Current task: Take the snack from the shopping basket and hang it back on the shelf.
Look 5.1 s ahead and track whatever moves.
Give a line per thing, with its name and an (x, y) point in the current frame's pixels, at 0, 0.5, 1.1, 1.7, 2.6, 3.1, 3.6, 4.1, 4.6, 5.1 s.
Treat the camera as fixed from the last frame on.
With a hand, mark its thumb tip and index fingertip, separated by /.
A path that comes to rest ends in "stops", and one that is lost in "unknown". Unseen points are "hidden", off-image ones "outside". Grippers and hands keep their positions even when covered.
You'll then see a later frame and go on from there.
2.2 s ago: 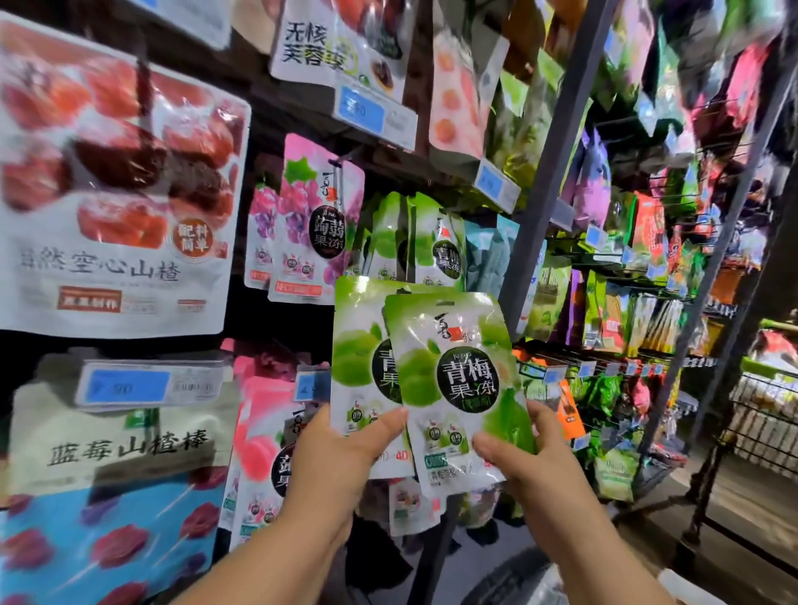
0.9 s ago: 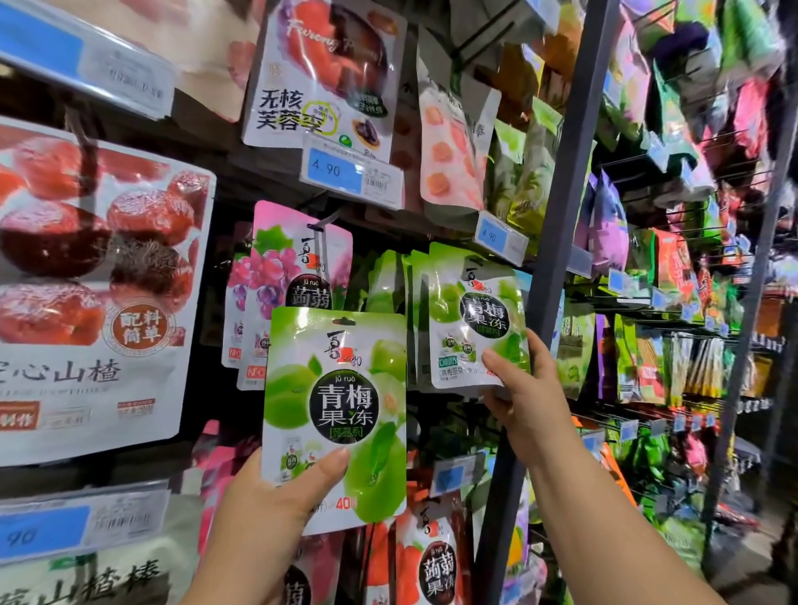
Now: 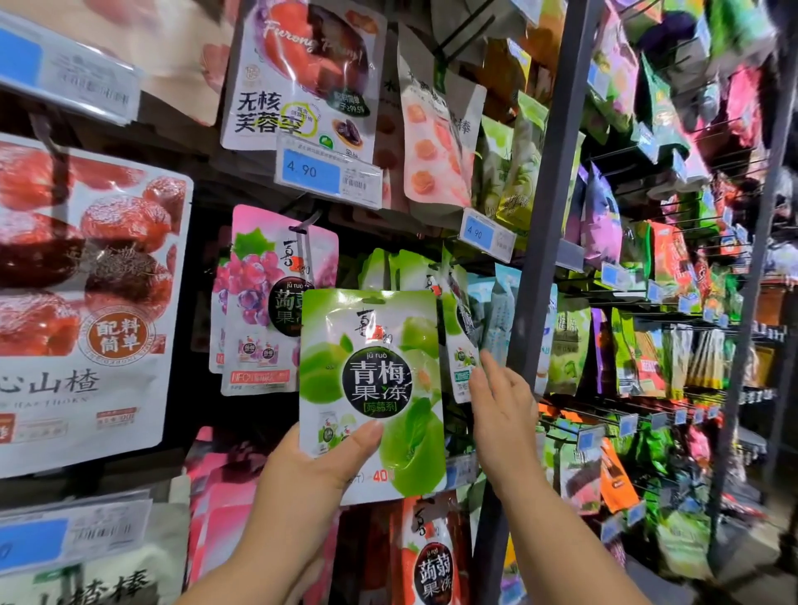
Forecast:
green plum jelly pouch: (459, 331) (445, 323) (424, 312) (424, 312) hidden hidden hidden hidden hidden hidden
green plum jelly pouch: (372, 393) (437, 369) (480, 337) (468, 322) (446, 328) (421, 327) (391, 321) (401, 319) (409, 325) (409, 325)
left hand: (388, 432)/(375, 399) (463, 397)/(433, 368) (479, 353)/(484, 363) (472, 332)/(466, 339) (458, 340)/(426, 275) (418, 320)/(410, 284) (383, 313)/(376, 286) (410, 336)/(393, 304) outside/(545, 578) outside
right hand: (475, 367)/(478, 344) (492, 391)/(462, 379) (510, 376)/(524, 343) (493, 353)/(498, 327) (445, 359)/(468, 323) (436, 350)/(444, 320) (415, 340)/(412, 314) (441, 351)/(434, 332) (621, 570)/(588, 555) outside

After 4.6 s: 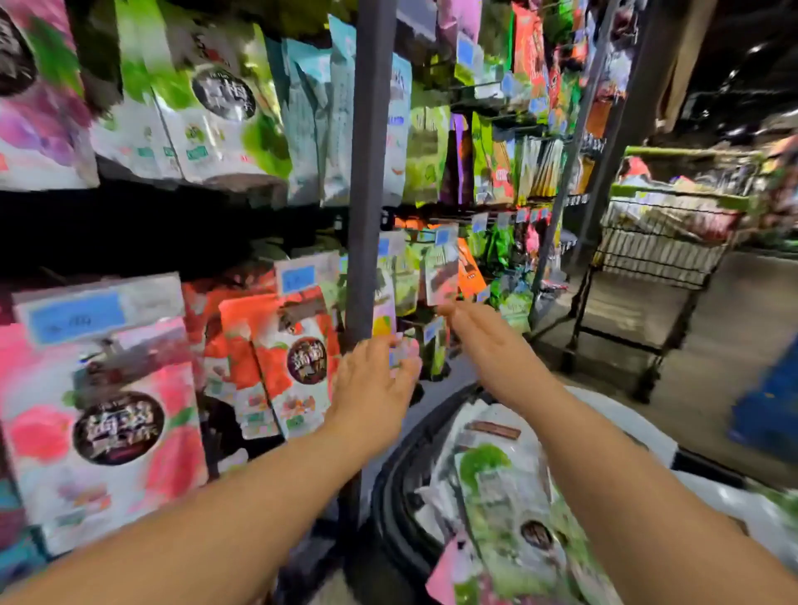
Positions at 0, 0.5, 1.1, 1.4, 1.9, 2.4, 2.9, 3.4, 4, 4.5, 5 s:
green plum jelly pouch: (583, 549) (583, 549) (661, 573) (635, 489) (625, 450) (556, 469) (571, 478) (570, 466) (613, 461) (488, 439) (423, 450)
green plum jelly pouch: (511, 521) (511, 521) (511, 521) (511, 521) (511, 521) (511, 521) (511, 521) (511, 521) (511, 521) (511, 521) (530, 517)
left hand: (409, 354)/(398, 337) (491, 511)/(482, 478) (495, 517)/(485, 474) (500, 517)/(484, 473) (506, 528)/(482, 469) (508, 529)/(471, 463) (507, 529)/(466, 462) (508, 525)/(467, 463) (539, 491)/(516, 462) (453, 453)/(442, 433) (403, 462)/(394, 439)
right hand: (452, 307)/(429, 307) (541, 508)/(535, 479) (610, 454)/(634, 466) (689, 416)/(710, 441) (687, 403)/(700, 437) (597, 430)/(600, 448) (563, 488)/(560, 448) (567, 452)/(579, 469) (600, 422)/(589, 443) (555, 447)/(549, 461) (536, 494)/(541, 491)

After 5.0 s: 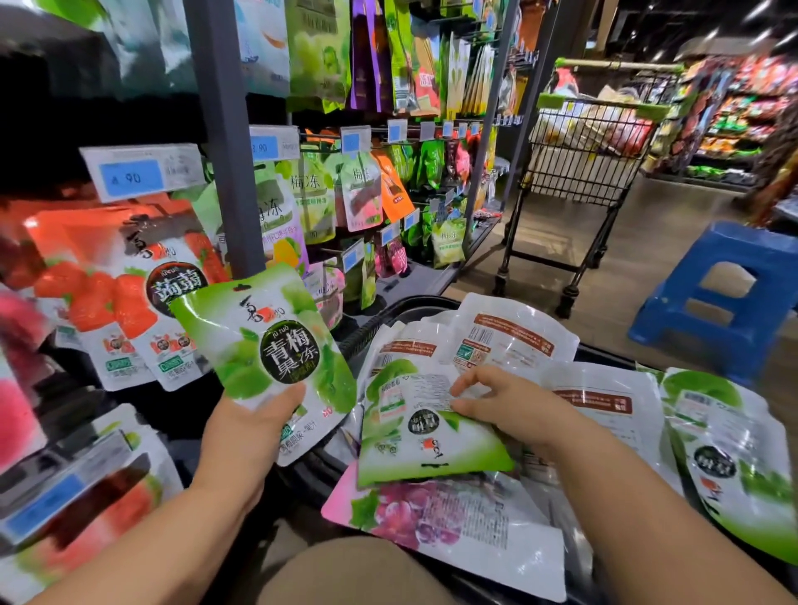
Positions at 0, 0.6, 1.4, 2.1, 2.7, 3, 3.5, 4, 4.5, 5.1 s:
green plum jelly pouch: (274, 362) (278, 361) (293, 355) (304, 357) (279, 329) (214, 292) outside outside outside outside
green plum jelly pouch: (424, 422) (415, 385) (476, 350) (432, 369) (377, 307) (286, 228) outside outside outside outside
left hand: (301, 387)/(291, 365) (314, 385)/(297, 355) (321, 390)/(310, 362) (328, 392)/(322, 363) (351, 351)/(337, 316) (302, 305)/(280, 276) (123, 208)/(97, 188) outside outside outside
right hand: (445, 400)/(450, 397) (444, 417)/(434, 376) (515, 322)/(510, 328) (436, 416)/(439, 378) (407, 369)/(415, 313) (361, 306)/(382, 261) (183, 274)/(229, 173) (143, 112)/(228, 35) outside outside

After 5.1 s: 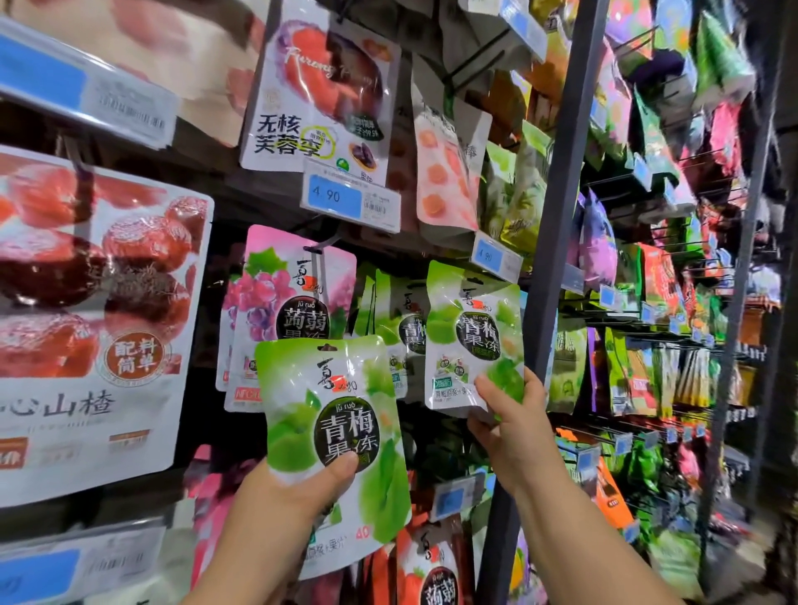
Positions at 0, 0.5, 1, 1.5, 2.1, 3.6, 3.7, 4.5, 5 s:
green plum jelly pouch: (337, 449) (346, 450) (350, 455) (347, 453) (416, 411) (477, 343) (473, 343) (429, 343) (429, 342)
green plum jelly pouch: (474, 339) (478, 337) (471, 335) (445, 343) (453, 314) hidden hidden hidden hidden
left hand: (361, 459)/(354, 444) (364, 473)/(360, 455) (368, 472)/(359, 452) (367, 468)/(365, 452) (434, 418)/(427, 400) (461, 354)/(444, 299) (458, 354)/(440, 301) (423, 347)/(406, 308) (418, 365)/(396, 325)
right hand: (473, 375)/(506, 354) (484, 368)/(497, 347) (482, 364)/(479, 355) (445, 379)/(474, 350) (453, 411)/(449, 400) (481, 373)/(503, 338) (478, 372)/(499, 337) (442, 365)/(454, 343) (444, 380)/(455, 349)

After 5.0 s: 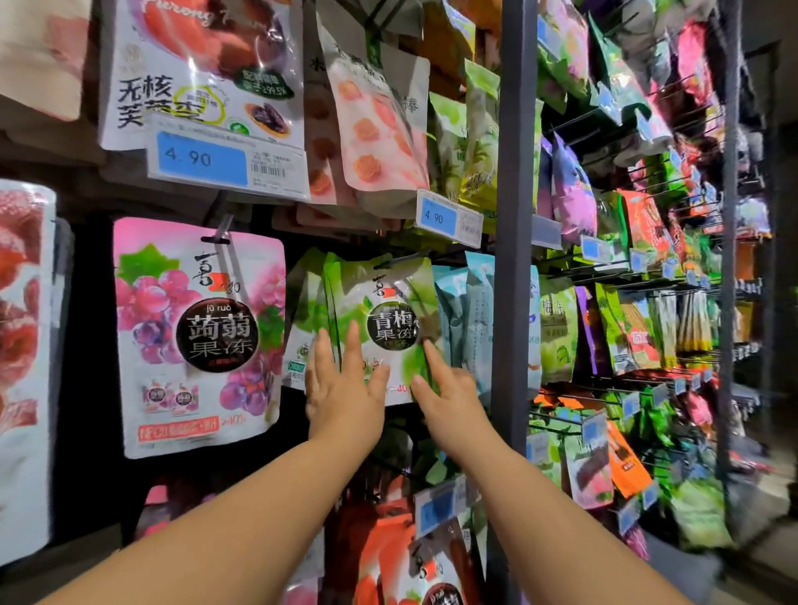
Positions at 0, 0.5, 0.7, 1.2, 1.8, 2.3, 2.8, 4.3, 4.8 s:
left hand: (381, 359)/(350, 317) (513, 524)/(473, 467) outside outside outside outside outside outside outside
right hand: (414, 371)/(425, 334) (542, 495)/(529, 460) outside outside unknown

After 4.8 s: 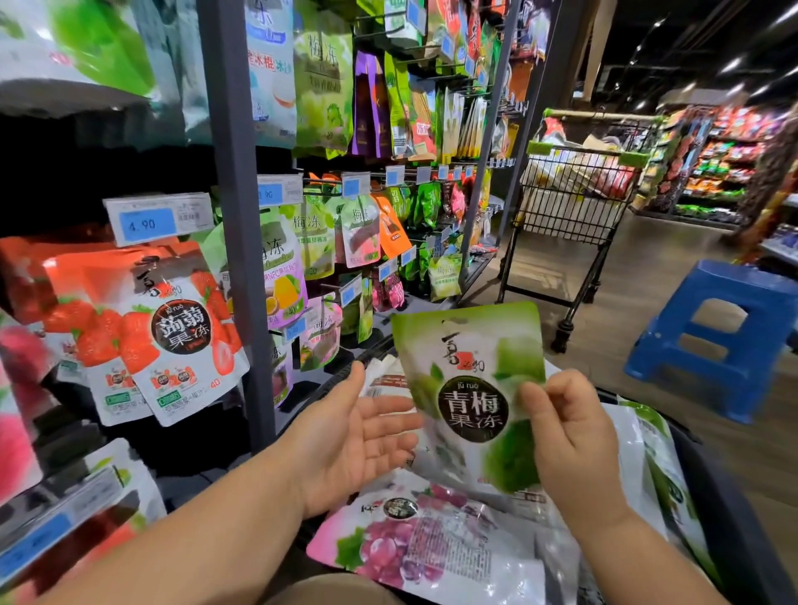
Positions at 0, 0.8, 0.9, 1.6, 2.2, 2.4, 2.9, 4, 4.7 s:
green plum jelly pouch: (474, 399) (425, 418) (425, 419) (414, 417) (367, 378) (364, 381) (387, 407) (347, 382) (260, 336)
green plum jelly pouch: (671, 480) (671, 480) (676, 473) (718, 473) (678, 374) (593, 410) (482, 413) (497, 379) (363, 359)
left hand: (368, 366)/(413, 414) (448, 498)/(443, 445) (441, 495)/(439, 441) (426, 468)/(434, 443) (390, 420)/(378, 399) (389, 420)/(374, 402) (402, 450)/(389, 427) (383, 413)/(365, 395) (332, 373)/(321, 353)
right hand: (524, 383)/(527, 403) (654, 365)/(650, 376) (647, 390)/(657, 412) (725, 425)/(742, 449) (667, 285)/(675, 291) (568, 301)/(577, 300) (506, 380)/(484, 324) (500, 381)/(506, 368) (384, 351)/(394, 326)

